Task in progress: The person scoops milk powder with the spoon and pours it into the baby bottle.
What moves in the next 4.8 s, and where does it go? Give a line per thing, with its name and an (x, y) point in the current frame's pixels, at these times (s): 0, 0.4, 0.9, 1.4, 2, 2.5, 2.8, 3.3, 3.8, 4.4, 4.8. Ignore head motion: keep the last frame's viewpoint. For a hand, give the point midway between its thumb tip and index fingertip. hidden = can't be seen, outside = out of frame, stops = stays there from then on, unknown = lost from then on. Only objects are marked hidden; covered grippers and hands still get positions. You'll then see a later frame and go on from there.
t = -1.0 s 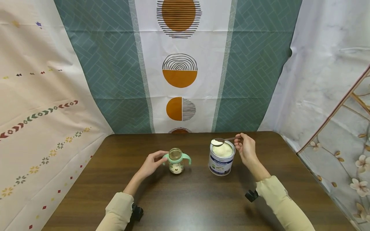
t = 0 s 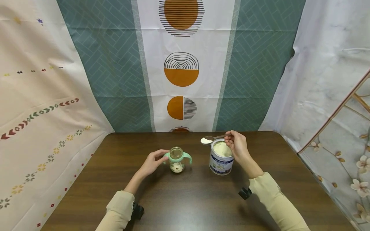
translucent brown spoon: (214, 139) (209, 139) (204, 140) (198, 140) (191, 143) (186, 145) (183, 147) (181, 150) (182, 152) (183, 148) (184, 145)
right hand: (227, 133) (222, 133) (217, 134) (211, 135) (202, 137) (196, 137) (191, 139) (183, 147) (185, 152) (189, 146) (193, 140)

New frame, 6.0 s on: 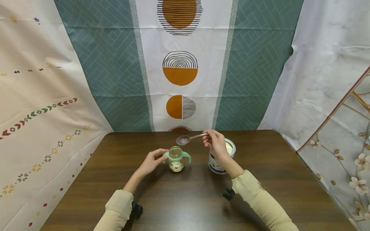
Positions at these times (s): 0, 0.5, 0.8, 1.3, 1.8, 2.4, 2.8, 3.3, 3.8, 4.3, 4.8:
translucent brown spoon: (191, 138) (198, 134) (205, 131) (215, 130) (222, 130) (227, 133) (229, 134) (228, 137) (227, 138) (229, 140) (229, 142)
right hand: (204, 132) (211, 129) (218, 127) (229, 126) (236, 127) (241, 127) (243, 128) (238, 128) (235, 130) (234, 132) (232, 135)

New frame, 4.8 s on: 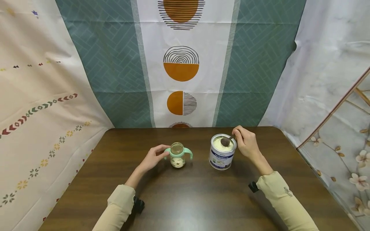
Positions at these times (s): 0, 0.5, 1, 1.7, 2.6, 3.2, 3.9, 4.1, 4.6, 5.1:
translucent brown spoon: (230, 139) (226, 143) (223, 144) (221, 142) (226, 138) (230, 135) (231, 134) (231, 133) (230, 130) (229, 129)
right hand: (233, 132) (228, 135) (226, 136) (225, 134) (237, 128) (243, 130) (243, 129) (242, 128) (242, 126) (241, 125)

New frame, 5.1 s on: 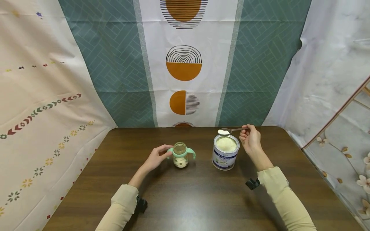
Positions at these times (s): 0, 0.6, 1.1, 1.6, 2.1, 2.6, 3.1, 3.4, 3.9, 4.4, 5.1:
translucent brown spoon: (232, 130) (228, 130) (223, 130) (218, 130) (213, 130) (208, 132) (205, 133) (202, 134) (198, 135) (193, 136) (189, 140)
right hand: (244, 126) (241, 125) (236, 125) (230, 125) (226, 125) (221, 126) (217, 128) (214, 128) (210, 129) (205, 129) (201, 132)

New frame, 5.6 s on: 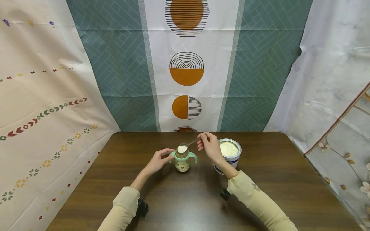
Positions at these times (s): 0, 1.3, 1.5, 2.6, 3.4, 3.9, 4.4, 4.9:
translucent brown spoon: (188, 145) (187, 149) (188, 146) (205, 134) (222, 128) (232, 129) (237, 134) (236, 138)
right hand: (197, 136) (189, 151) (191, 146) (218, 128) (236, 124) (248, 125) (252, 127) (245, 130)

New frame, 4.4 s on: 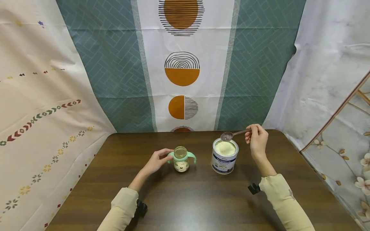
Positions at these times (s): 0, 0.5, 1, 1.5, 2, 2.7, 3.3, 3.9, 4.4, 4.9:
translucent brown spoon: (234, 134) (233, 138) (233, 142) (233, 145) (228, 149) (225, 148) (229, 145) (231, 143) stops
right hand: (248, 127) (241, 130) (236, 136) (235, 138) (233, 140) (233, 138) (241, 135) stops

